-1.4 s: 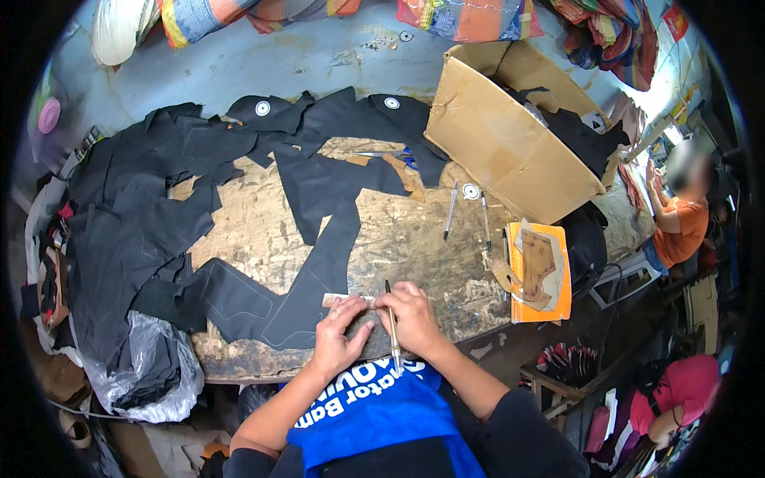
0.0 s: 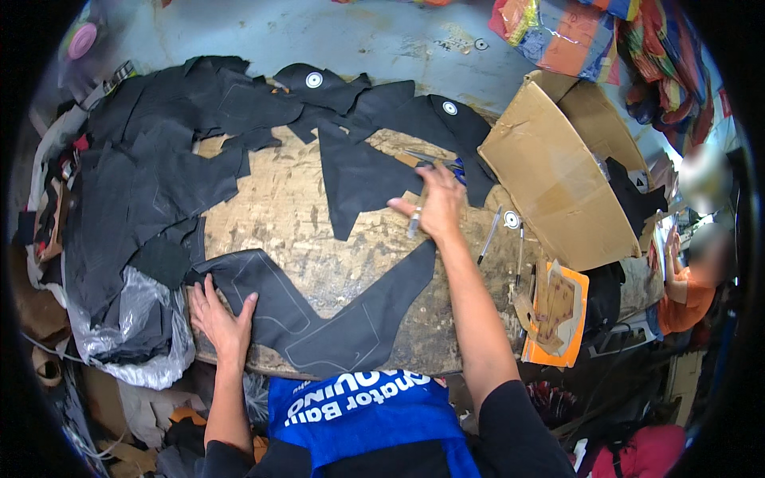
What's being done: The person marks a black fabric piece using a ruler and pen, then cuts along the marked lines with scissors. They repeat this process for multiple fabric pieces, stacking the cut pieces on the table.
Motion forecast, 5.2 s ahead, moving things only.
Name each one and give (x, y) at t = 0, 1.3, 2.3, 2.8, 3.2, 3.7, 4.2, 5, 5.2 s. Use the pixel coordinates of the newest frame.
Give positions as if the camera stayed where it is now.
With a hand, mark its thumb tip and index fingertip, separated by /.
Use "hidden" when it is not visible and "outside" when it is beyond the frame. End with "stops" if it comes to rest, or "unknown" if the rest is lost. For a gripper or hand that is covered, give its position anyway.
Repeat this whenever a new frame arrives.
clear pen with black tip: (417, 213) (437, 217) (375, 184) stops
blue-handled scissors: (445, 165) (445, 165) (445, 165) (432, 161) (411, 170) (468, 249) (429, 371) (419, 358) (418, 358)
V-shaped black fabric with traced outlines: (317, 335) (308, 332) (303, 299) (306, 296) (314, 298) (325, 286) (324, 283) (322, 296) (323, 296)
triangular black fabric with a tail: (359, 177) (283, 144) stops
left hand: (246, 300)/(205, 277) (261, 262)/(233, 214) (366, 368)/(361, 325) (368, 369)/(366, 336) (372, 367)/(366, 339) (389, 345)/(383, 327) (397, 350)/(393, 333) (398, 355)/(400, 347) (402, 354)/(403, 347)
right hand: (393, 204)/(422, 170) (425, 204)/(442, 188) (459, 184)/(459, 182) (434, 165)/(439, 165) (425, 185)/(432, 180) (484, 294)/(474, 276) (431, 408)/(431, 401) (406, 360)/(410, 391) (402, 362)/(408, 388)

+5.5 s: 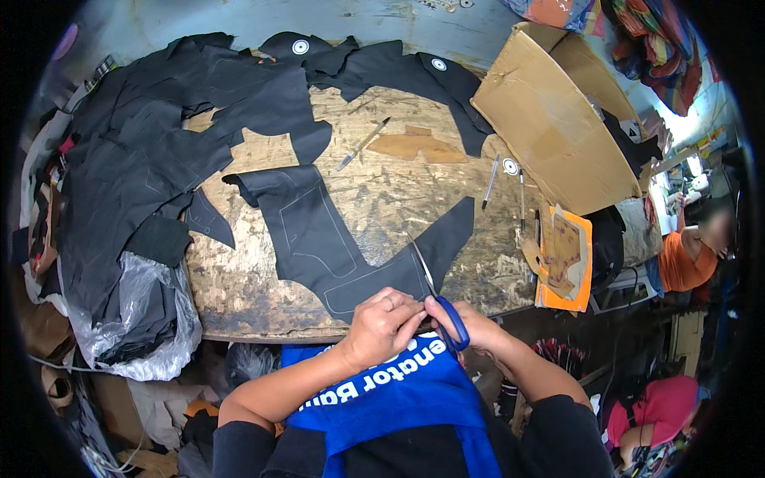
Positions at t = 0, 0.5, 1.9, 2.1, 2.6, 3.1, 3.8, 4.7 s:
blue-handled scissors: (435, 296) (447, 224) (432, 225) (437, 224) (478, 191) stops
V-shaped black fabric with traced outlines: (337, 268) (333, 255) (130, 196) (130, 196) (130, 196) (130, 196) hidden hidden
small tapered black fabric offcut: hidden (453, 229) (431, 240) (382, 238) (193, 222) stops
triangular black fabric with a tail: (275, 108) (275, 108) (275, 108) (275, 108) (275, 108) (276, 101) (285, 241) (299, 250)
left hand: (419, 314)/(419, 309) (397, 279)/(406, 277) (409, 244)/(408, 241) (350, 239)/(350, 235) (279, 182)/(258, 163) (290, 112)/(281, 96) (264, 291)/(295, 266) (268, 271)/(244, 260)
right hand: (426, 296)/(431, 332) (449, 253)/(472, 247) (430, 249)/(444, 226) (450, 236)/(448, 226) (419, 195)/(427, 179) (417, 162)/(428, 146) (405, 322)/(372, 268) (348, 240)/(360, 216)

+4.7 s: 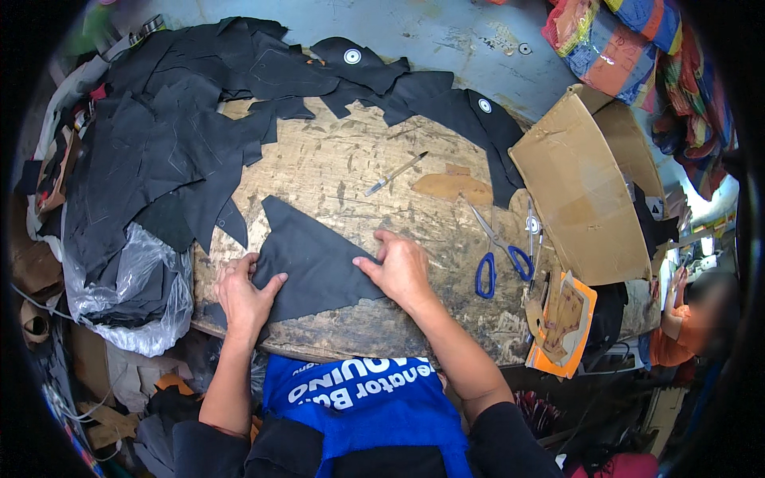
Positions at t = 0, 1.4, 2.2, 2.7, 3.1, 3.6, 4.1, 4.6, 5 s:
triangular black fabric with a tail: (311, 265) (369, 241) (361, 245) (364, 246) (364, 240) (374, 229) stops
black fabric with curved traced outline: (281, 74) (281, 74) (281, 74) (282, 74) (294, 60) (366, 136) (368, 271) (344, 286) (292, 137)
left hand: (275, 277)/(253, 260) (379, 354)/(356, 329) outside (271, 95)/(239, 99) (275, 62)/(285, 56) (275, 229)/(285, 149) (244, 232)/(250, 188) (282, 271)/(290, 250) (251, 161)/(238, 137)
right hand: (360, 265)/(377, 243) (409, 240)/(416, 231) (406, 243)/(417, 236) (400, 247)/(414, 243) (399, 238)/(417, 228) (437, 207)/(428, 184) (467, 246)/(453, 235) (387, 280)/(385, 271) (391, 142)/(391, 140)

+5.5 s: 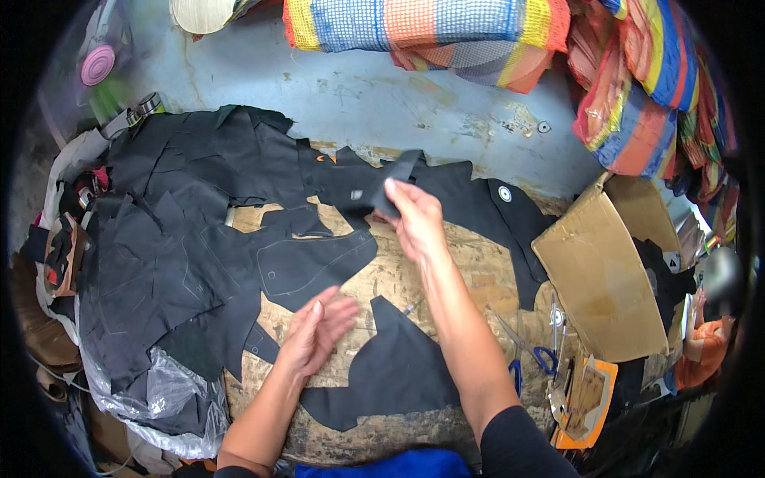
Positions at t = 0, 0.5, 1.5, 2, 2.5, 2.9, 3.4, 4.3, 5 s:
black fabric with round white logo: (373, 189) (381, 298) (265, 227) (253, 214) stops
jagged black fabric scrap: (305, 179) (305, 179) (305, 179) (350, 186) (387, 222) (380, 335) (367, 327) (236, 298) (236, 298)
large black fabric with stepped edge: (448, 191) (448, 191) (448, 191) (448, 191) (448, 191) (448, 191) (448, 191) (450, 201) (436, 324)
left hand: (317, 299)/(336, 285) (317, 306)/(340, 282) (275, 237)/(266, 222) (355, 205)/(313, 181) (366, 269)/(373, 189) (326, 365)/(256, 263) (304, 321)/(302, 278) (411, 190)/(406, 197) (360, 338)/(385, 264)
right hand: (389, 183)/(383, 181) (468, 323)/(466, 296) (398, 334)/(399, 325) (396, 338)/(400, 329) (387, 355)/(384, 323) (470, 357)/(442, 318) (414, 327)/(415, 327) (394, 333)/(397, 323) (495, 331)/(442, 289)

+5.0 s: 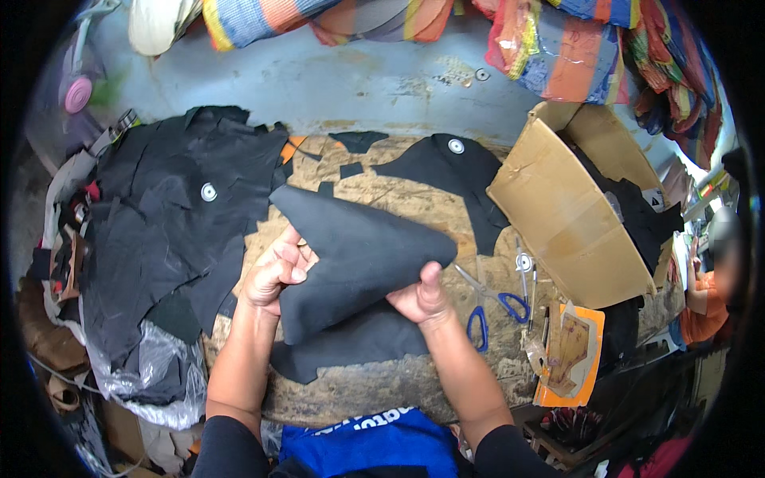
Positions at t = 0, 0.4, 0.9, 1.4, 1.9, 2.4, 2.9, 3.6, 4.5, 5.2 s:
triangular black fabric with a tail: (359, 344) (359, 344) (359, 344) (359, 344) (359, 344) (359, 344) (357, 318) (328, 336) (344, 332) (342, 330)
large black fabric with stepped edge: (356, 257) (327, 286) (306, 292) (290, 316) (281, 384) (226, 182) (190, 194) (190, 194) (190, 194) (222, 171)
left hand: (295, 279)/(316, 213) (283, 297)/(284, 248) (260, 294)/(246, 255) (237, 316)/(221, 286) (241, 351)/(246, 327) (178, 184)/(175, 167) (299, 301)/(280, 295) (262, 348)/(262, 324) (261, 270)/(249, 253) (243, 192)/(240, 188)
right hand: (428, 266)/(379, 234) (380, 291)/(374, 251) (388, 310)/(384, 245) (389, 333)/(377, 275) (385, 353)/(383, 334) (387, 348)/(388, 333) (403, 326)/(426, 309) (415, 342)/(422, 327) (406, 327)/(414, 315) (402, 328)/(409, 317)

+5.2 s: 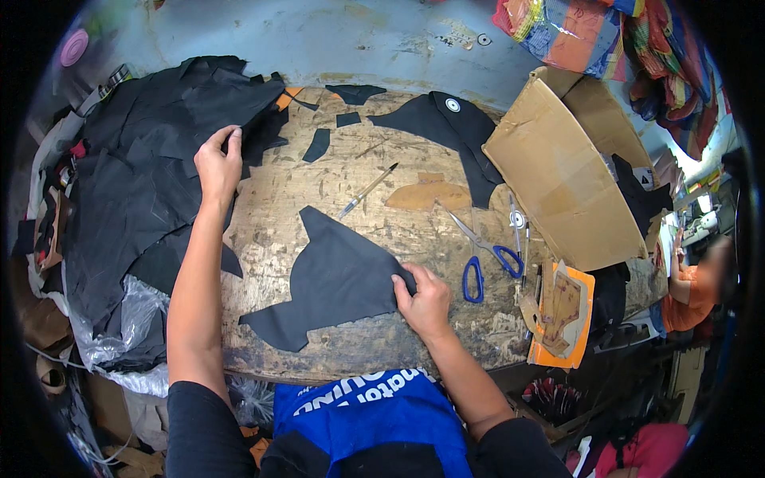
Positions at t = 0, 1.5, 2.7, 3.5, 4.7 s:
clear pen with black tip: (368, 190) (400, 200) (491, 317) (459, 344) (472, 304)
triangular black fabric with a tail: (337, 275) (311, 238) stops
large black fabric with stepped edge: (221, 108) (271, 315) (268, 373) (319, 317) (334, 322)
brown cardboard template: (428, 196) (462, 198) (428, 188) stops
left hand: (238, 134)/(235, 131) (229, 327)/(203, 289) (201, 302)/(175, 248) (244, 248)/(226, 204) (249, 287)/(251, 266)
right hand: (396, 277)/(404, 266) (402, 184)/(414, 176) (476, 270)/(482, 257) (441, 298)/(450, 279) (459, 274)/(461, 269)

